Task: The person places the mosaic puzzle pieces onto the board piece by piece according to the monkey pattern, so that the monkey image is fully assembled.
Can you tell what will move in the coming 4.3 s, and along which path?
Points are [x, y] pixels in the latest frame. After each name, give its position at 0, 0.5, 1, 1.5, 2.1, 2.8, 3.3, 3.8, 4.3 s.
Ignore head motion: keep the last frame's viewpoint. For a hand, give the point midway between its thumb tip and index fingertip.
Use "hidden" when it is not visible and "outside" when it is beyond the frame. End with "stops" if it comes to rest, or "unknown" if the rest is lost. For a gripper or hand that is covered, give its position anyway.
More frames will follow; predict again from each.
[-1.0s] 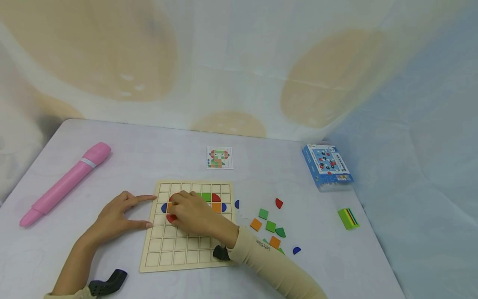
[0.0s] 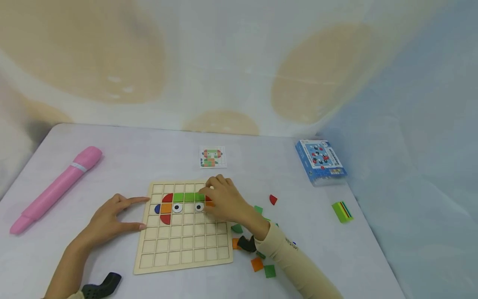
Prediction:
lime green square tile: [265, 223] [265, 223] [265, 223] [264, 222] [256, 217] [195, 217] [178, 218] stops
right hand: [203, 202] [242, 200] [266, 218] [267, 224] [259, 220] [199, 217] [184, 220] [179, 220] [227, 213]

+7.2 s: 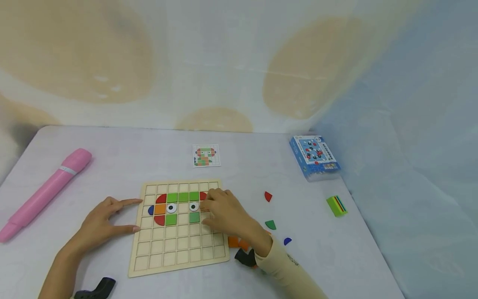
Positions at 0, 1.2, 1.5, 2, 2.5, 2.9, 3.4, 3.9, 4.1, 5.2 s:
red quarter-circle tile: [268, 196] [269, 198] [270, 198] [270, 199] [229, 211] [209, 215] [205, 216] stops
right hand: [204, 216] [270, 200] [270, 201] [268, 201] [229, 214] [210, 218] [206, 217] [212, 221] [219, 219] [227, 202]

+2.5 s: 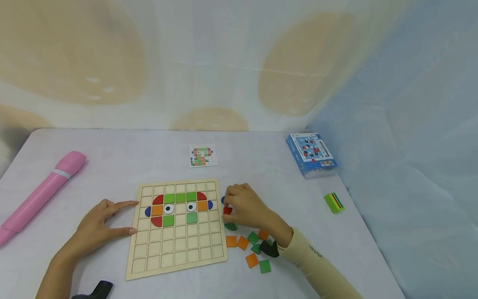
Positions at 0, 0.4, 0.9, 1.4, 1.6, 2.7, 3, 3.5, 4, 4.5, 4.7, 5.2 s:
red quarter-circle tile: [227, 211] [207, 215] [202, 216] stops
blue semicircle tile: [223, 200] hidden hidden hidden hidden [223, 200] [226, 203] [230, 207] [232, 207] [191, 218] [173, 223] [152, 229]
right hand: [227, 213] [207, 218] [204, 217] [210, 221] [217, 219] [225, 201] [230, 205] [231, 207] [231, 209] [191, 219] [172, 225] [151, 232]

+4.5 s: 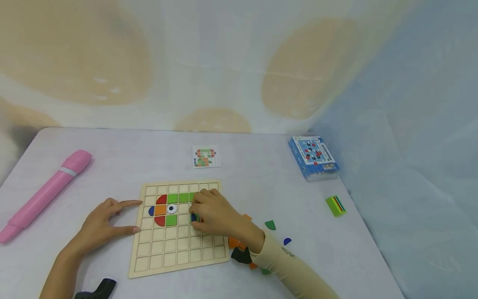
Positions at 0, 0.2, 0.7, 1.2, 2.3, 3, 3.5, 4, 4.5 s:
blue semicircle tile: [193, 218] [176, 223] [155, 228] [148, 231] [142, 235] stops
right hand: [194, 219] [176, 225] [154, 231] [148, 234] [141, 233] [141, 236] [144, 235] [150, 230] [208, 213]

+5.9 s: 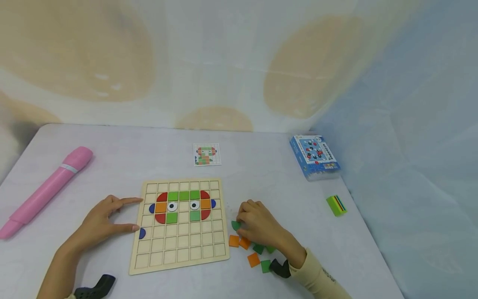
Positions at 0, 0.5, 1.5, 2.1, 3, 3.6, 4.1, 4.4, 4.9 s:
green quarter-circle tile: [236, 225] [214, 221] [159, 230] stops
orange square tile: [246, 218] [246, 218] [246, 218] [246, 218] [246, 218] [246, 218] [246, 218] [246, 217] [236, 219]
right hand: [239, 227] [216, 224] [163, 238] [158, 232] [161, 231] [169, 231] [230, 215] [245, 216] [236, 220]

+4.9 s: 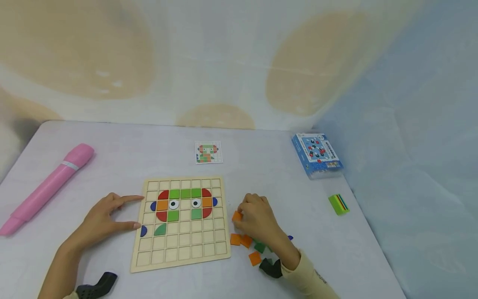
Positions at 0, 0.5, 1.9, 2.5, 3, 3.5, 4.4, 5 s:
orange square tile: [238, 218] [177, 226] [173, 228] stops
orange square tile: [246, 241] hidden [246, 238] [244, 233] [201, 228] [185, 226] stops
right hand: [237, 219] [180, 229] [244, 241] [246, 235] [205, 231] [188, 228] [212, 227] [277, 226]

